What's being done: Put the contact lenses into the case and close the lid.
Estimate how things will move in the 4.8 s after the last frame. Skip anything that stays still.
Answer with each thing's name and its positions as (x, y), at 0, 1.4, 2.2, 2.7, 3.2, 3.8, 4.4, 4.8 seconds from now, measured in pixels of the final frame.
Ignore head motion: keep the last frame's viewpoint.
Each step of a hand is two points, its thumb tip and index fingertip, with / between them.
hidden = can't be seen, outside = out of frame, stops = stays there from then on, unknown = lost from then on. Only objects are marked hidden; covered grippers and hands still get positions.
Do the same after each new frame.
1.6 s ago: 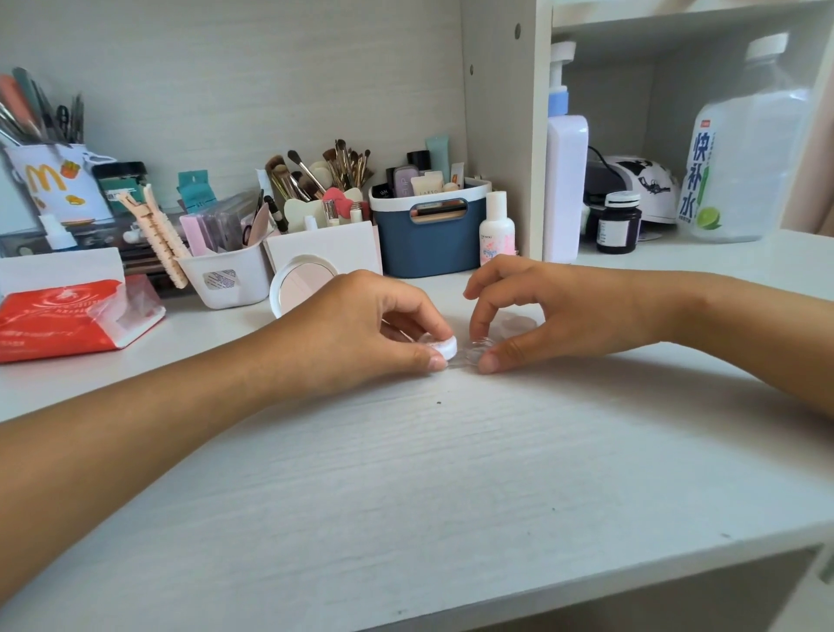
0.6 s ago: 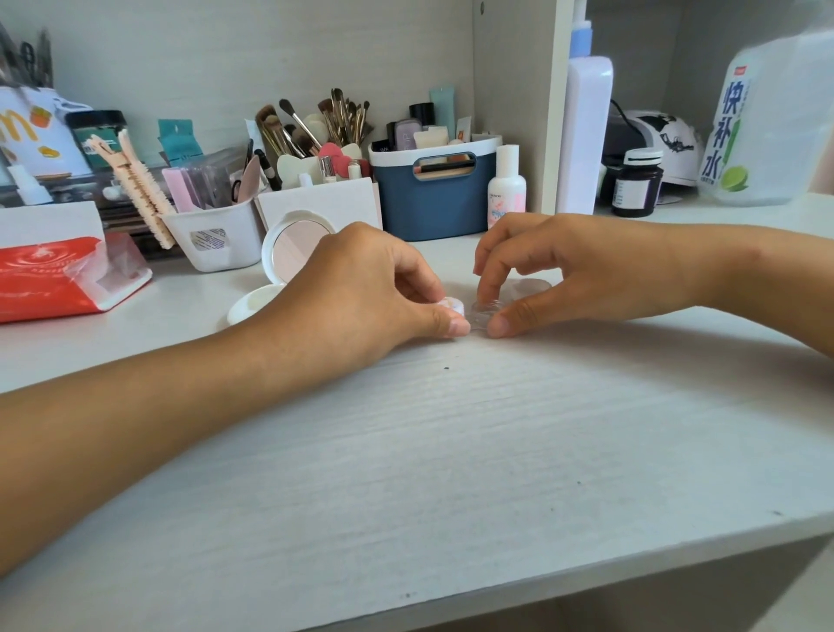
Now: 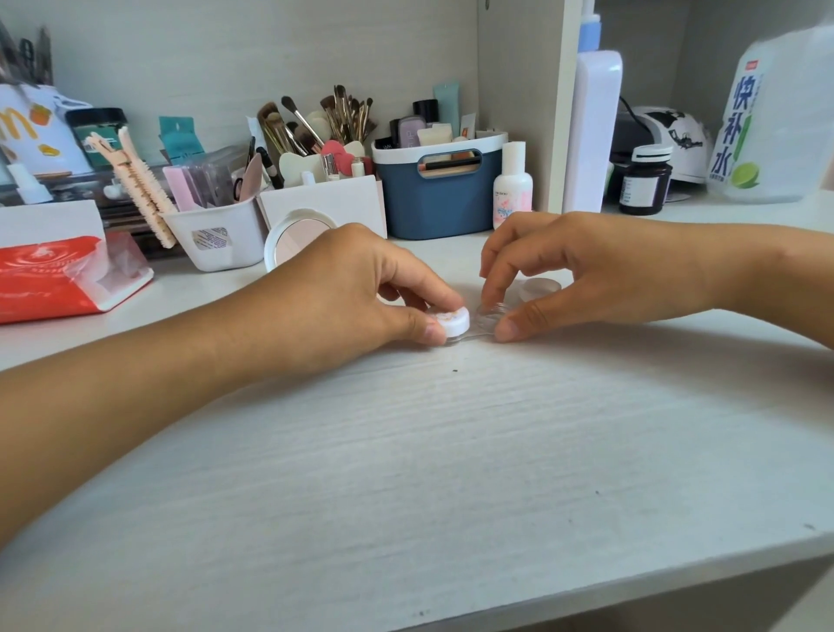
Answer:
white patterned lens cap: (450, 322) (435, 337) stops
pale pink lens cap: (540, 289) (540, 289) (540, 289) (540, 289) (540, 289) (535, 292) (499, 313) (482, 328)
clear double-well lens holder: (474, 327) (465, 345) (462, 346) (460, 346) (460, 345) (462, 343) (462, 347) (458, 349)
left hand: (461, 339)/(481, 310) (469, 394)/(459, 280) (471, 379)/(480, 328) (459, 372)/(458, 326) (469, 366)/(453, 346) (472, 362)/(445, 342) stops
right hand: (504, 344)/(478, 329) (498, 371)/(471, 345) (496, 370)/(469, 347) (496, 369)/(469, 348) (501, 369)/(470, 348) (531, 323)/(504, 295) (519, 357)/(444, 286) (503, 363)/(460, 319)

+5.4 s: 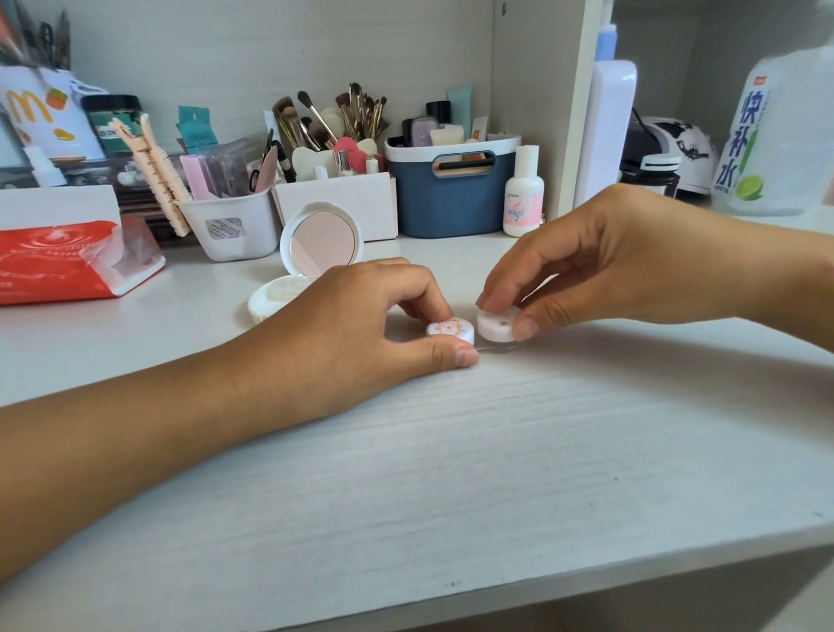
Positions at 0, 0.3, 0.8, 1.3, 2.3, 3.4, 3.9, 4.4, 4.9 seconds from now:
white patterned lens cap: (451, 331) (451, 330) (450, 330) (450, 330) (450, 330) (452, 329) (321, 272) (300, 300) (298, 301)
pale pink lens cap: (498, 324) (498, 322) (499, 325) (500, 325) (499, 329) (492, 326) (362, 259) (333, 296) (328, 296)
clear double-well lens holder: (478, 343) (478, 342) (477, 343) (478, 342) (478, 345) (475, 341) (346, 279) (321, 308) (318, 307)
left hand: (489, 360)/(467, 337) (490, 358)/(466, 336) (490, 360)/(465, 337) (491, 357)/(466, 337) (490, 359)/(466, 335) (458, 326)/(460, 307) (259, 326)/(266, 204) (307, 322)/(271, 197) (312, 318)/(279, 201)
right hand: (527, 344)/(486, 316) (515, 361)/(475, 326) (526, 354)/(481, 325) (530, 356)/(451, 284) (509, 355)/(444, 291) (493, 346)/(460, 303) (357, 275)/(346, 261) (333, 301)/(319, 297) (338, 300)/(320, 294)

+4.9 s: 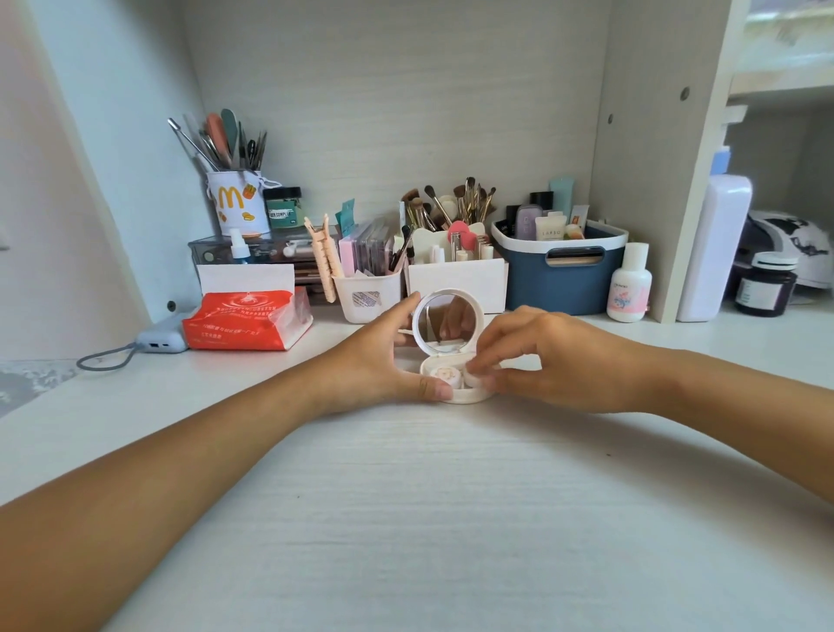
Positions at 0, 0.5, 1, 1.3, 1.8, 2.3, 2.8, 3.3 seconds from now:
round white mirrored case with bear lid: (452, 353) (470, 368) (463, 360) (469, 370) (442, 381) (256, 244) (312, 219) (318, 210)
left hand: (457, 393)/(424, 287) (442, 405)/(480, 343) (444, 407)/(452, 378) (439, 415)/(442, 388) (363, 466)/(374, 394) (252, 432)/(279, 401) (255, 435)/(285, 395) (256, 437)/(284, 391)
right hand: (480, 380)/(462, 372) (491, 403)/(456, 347) (490, 409)/(481, 379) (502, 410)/(488, 385) (429, 395)/(434, 357) (237, 249)/(254, 222) (292, 232)/(308, 217) (295, 236)/(314, 217)

